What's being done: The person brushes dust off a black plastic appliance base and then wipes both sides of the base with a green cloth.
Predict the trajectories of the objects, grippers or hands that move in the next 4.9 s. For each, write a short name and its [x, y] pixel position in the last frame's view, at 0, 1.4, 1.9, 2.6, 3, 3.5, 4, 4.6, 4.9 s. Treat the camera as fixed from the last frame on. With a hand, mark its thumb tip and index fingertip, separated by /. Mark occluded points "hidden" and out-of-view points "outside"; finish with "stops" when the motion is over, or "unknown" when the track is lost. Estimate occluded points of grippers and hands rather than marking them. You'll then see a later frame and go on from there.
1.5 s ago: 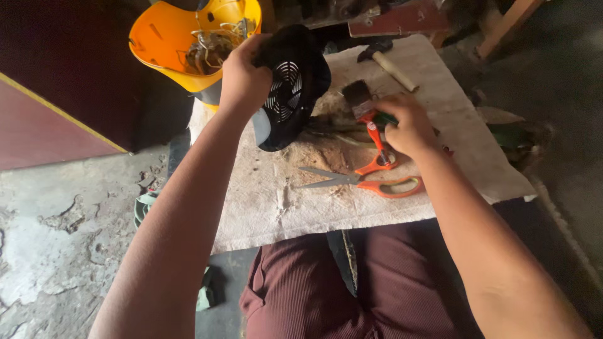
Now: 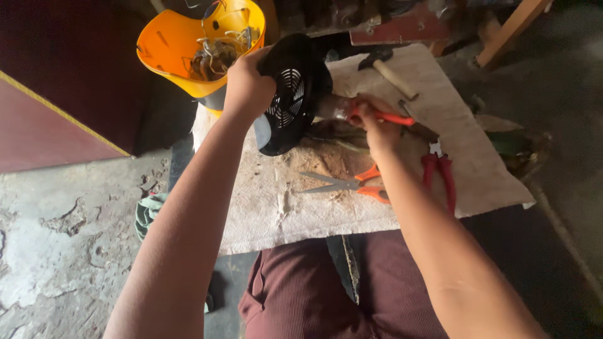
black plastic appliance base: [292, 92] [295, 92] [300, 93] [299, 79] [297, 79] [298, 79] [298, 81] stops
orange-handled paintbrush: [360, 112] [347, 72] [381, 110] [365, 104] [361, 108] [358, 116] [361, 111] [359, 114] [355, 115]
left hand: [266, 76]/[276, 43] [276, 68]/[285, 38] [282, 75]/[285, 52] [281, 105]/[277, 99] [278, 107]/[275, 96] [280, 108]/[276, 95] [280, 110]/[278, 98] [282, 112]/[281, 102] [280, 114]/[276, 109]
right hand: [366, 102]/[363, 95] [340, 80]/[338, 76] [384, 107]/[381, 105] [363, 112]/[362, 103] [357, 114]/[356, 104] [362, 115]/[356, 110] [359, 113]/[355, 107] [367, 112]/[359, 109] [362, 117]/[354, 113]

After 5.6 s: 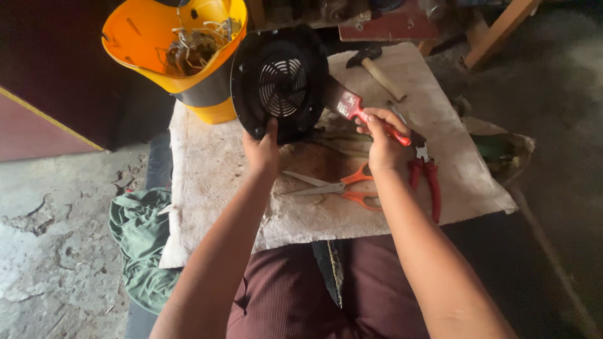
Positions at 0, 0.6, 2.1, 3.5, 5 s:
orange-handled paintbrush: [363, 113] [350, 124] [301, 110] [301, 98] [310, 106]
left hand: [273, 119]/[266, 113] [279, 127]/[271, 116] [283, 128]/[279, 117] [287, 131]/[280, 119] [291, 132]/[284, 120]
right hand: [371, 117]/[367, 112] [352, 130]/[355, 126] [309, 108]/[309, 106] [314, 112]/[305, 117] [318, 116]/[313, 115]

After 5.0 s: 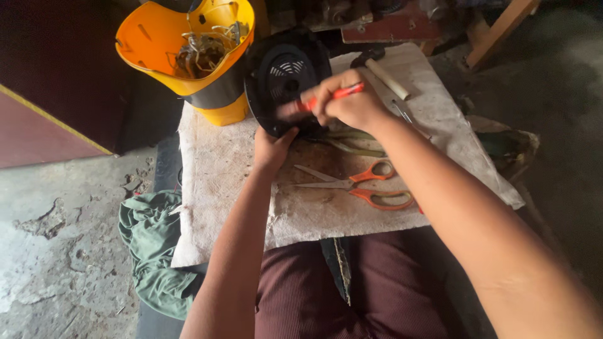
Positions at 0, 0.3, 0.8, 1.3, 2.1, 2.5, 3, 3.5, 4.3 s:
black plastic appliance base: [288, 83] [295, 87] [299, 83] [328, 79] [336, 87] [312, 95] [305, 101] [313, 100] [316, 98]
orange-handled paintbrush: [316, 102] [365, 76] [376, 110] [396, 123] [406, 129] [392, 109] [401, 85] [379, 81] [355, 99]
left hand: [296, 129]/[290, 117] [296, 130]/[286, 114] [278, 125]/[273, 107] [293, 125]/[294, 109] [297, 126]/[301, 116] [288, 129]/[288, 120] [293, 126]/[292, 119] [296, 128]/[294, 121] [298, 129]/[296, 121]
right hand: [324, 111]/[319, 111] [368, 89]/[358, 88] [375, 115]/[379, 104] [382, 118]/[381, 108] [380, 121]/[381, 113] [388, 109]/[390, 103] [403, 79]/[400, 82] [375, 64]/[375, 71] [352, 79]/[348, 86]

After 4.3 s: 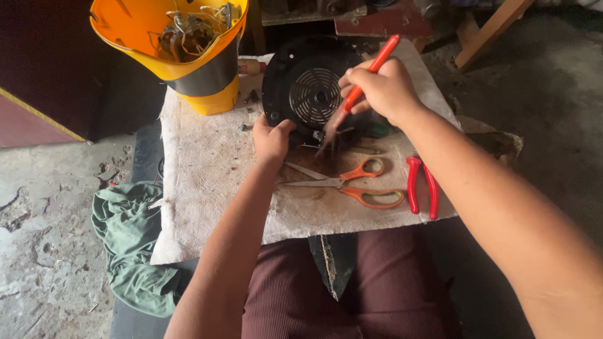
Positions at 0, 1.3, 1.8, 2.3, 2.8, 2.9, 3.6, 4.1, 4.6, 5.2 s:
black plastic appliance base: [317, 92] [325, 108] [343, 98] [343, 98] [343, 98] [343, 98] [343, 98] [354, 103] [362, 116] [401, 126]
orange-handled paintbrush: [354, 94] [372, 114] [370, 123] [379, 121] [400, 111] [401, 109] [412, 93] [412, 103] stops
green cloth: [130, 245] [130, 245] [130, 253] [115, 228] [226, 138] [237, 147] [232, 156] [232, 155] [267, 46] [288, 133]
left hand: [291, 123]/[289, 115] [300, 124]/[280, 108] [129, 238]/[114, 228] [85, 233]/[92, 232] [285, 138]/[296, 119] [299, 122]/[315, 95] [291, 123]/[290, 102] [284, 122]/[285, 115] outside [331, 153]/[343, 137]
right hand: [352, 73]/[347, 81] [362, 123]/[361, 118] [360, 134]/[358, 128] [368, 130]/[368, 125] [391, 123]/[388, 109] [392, 130]/[386, 109] [384, 110]/[389, 100] [373, 146]/[360, 130] [371, 153]/[359, 137] [369, 151]/[365, 138]

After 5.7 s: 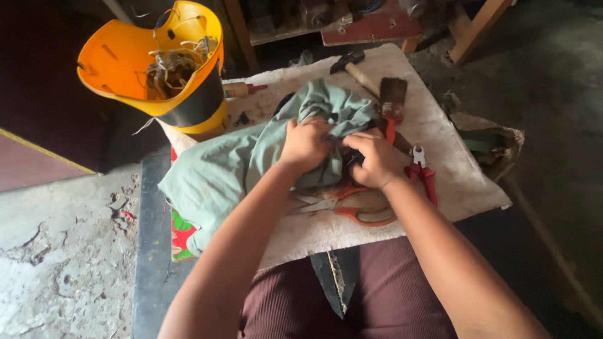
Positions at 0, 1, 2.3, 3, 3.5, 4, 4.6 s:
black plastic appliance base: [349, 151] [289, 113] [307, 109] [285, 119] [334, 166] [311, 138] [278, 90]
green cloth: [264, 155] [271, 162] [304, 163] [313, 144] [343, 64] [347, 84] [350, 105]
left hand: [332, 144]/[333, 127] [230, 234]/[242, 160] [326, 158]/[323, 124] [302, 115]/[302, 123] [318, 17]/outside [275, 139]/[254, 137] [267, 114]/[258, 97]
right hand: [355, 160]/[345, 144] [353, 162]/[347, 146] [346, 164]/[346, 140] [345, 164]/[345, 148] [310, 102]/[331, 40] unknown

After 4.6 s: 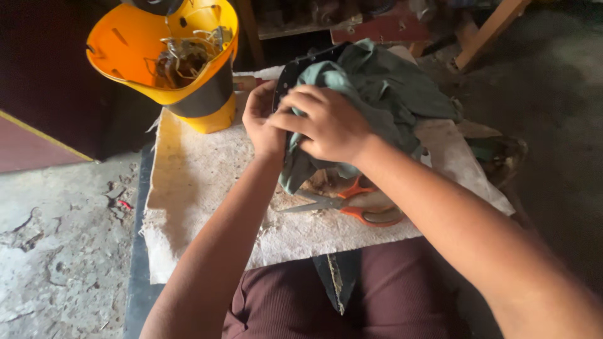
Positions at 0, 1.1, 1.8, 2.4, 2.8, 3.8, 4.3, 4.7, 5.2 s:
black plastic appliance base: [297, 80] [302, 106] [301, 98] [304, 98] [293, 93] [295, 97] [316, 111] [314, 115] [311, 112]
green cloth: [372, 99] [375, 111] [375, 107] [377, 111] [370, 100] [371, 99] [373, 98] [381, 104] [391, 113]
left hand: [283, 105]/[274, 87] [265, 116]/[285, 125] [278, 116]/[291, 123] [282, 121]/[294, 123] [283, 120]/[293, 121] [281, 121]/[290, 119] [288, 125]/[286, 116] [279, 126]/[274, 112] [285, 134]/[278, 111]
right hand: [302, 139]/[274, 121] [315, 153]/[303, 144] [306, 142]/[301, 134] [296, 140]/[294, 112] [302, 119]/[303, 101] [322, 138]/[302, 142] [376, 65]/[372, 62] unknown

